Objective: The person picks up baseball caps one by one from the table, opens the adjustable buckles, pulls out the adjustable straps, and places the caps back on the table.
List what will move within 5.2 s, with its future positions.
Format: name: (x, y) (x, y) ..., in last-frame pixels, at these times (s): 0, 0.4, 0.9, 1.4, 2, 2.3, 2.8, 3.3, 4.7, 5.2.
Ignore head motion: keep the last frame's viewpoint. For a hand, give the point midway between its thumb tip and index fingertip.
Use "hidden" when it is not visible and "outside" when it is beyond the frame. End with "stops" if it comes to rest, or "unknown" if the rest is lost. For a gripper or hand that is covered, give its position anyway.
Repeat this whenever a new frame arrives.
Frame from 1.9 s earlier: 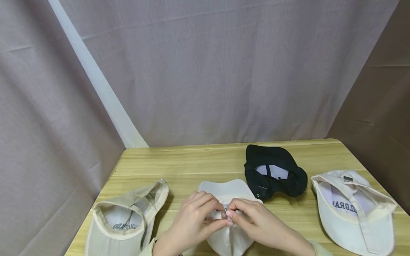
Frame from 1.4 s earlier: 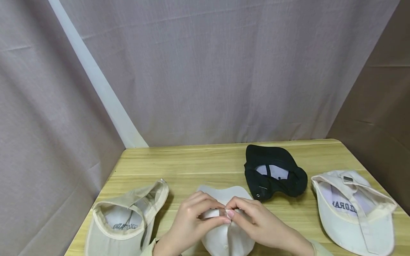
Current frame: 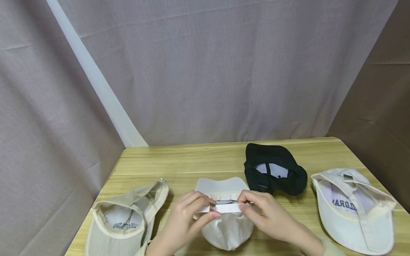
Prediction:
left hand: (224, 210) (231, 216) (235, 220) (232, 217) (235, 217) (230, 216) (233, 217) (233, 218) (231, 216) (230, 215)
right hand: (246, 206) (237, 214) (237, 219) (241, 218) (237, 218) (239, 216) (233, 218) (238, 220) (247, 219) (247, 219)

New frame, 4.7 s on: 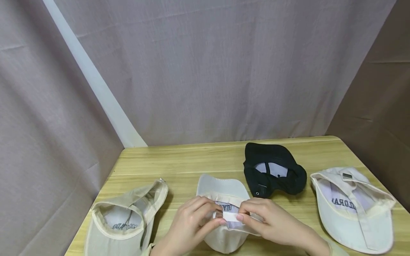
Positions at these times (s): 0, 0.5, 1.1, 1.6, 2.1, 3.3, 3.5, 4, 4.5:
left hand: (230, 216) (229, 215) (232, 218) (231, 217) (210, 204) (229, 253) outside (224, 245) unknown
right hand: (246, 219) (247, 219) (237, 222) (242, 221) (269, 204) (249, 247) (249, 253) (244, 242) unknown

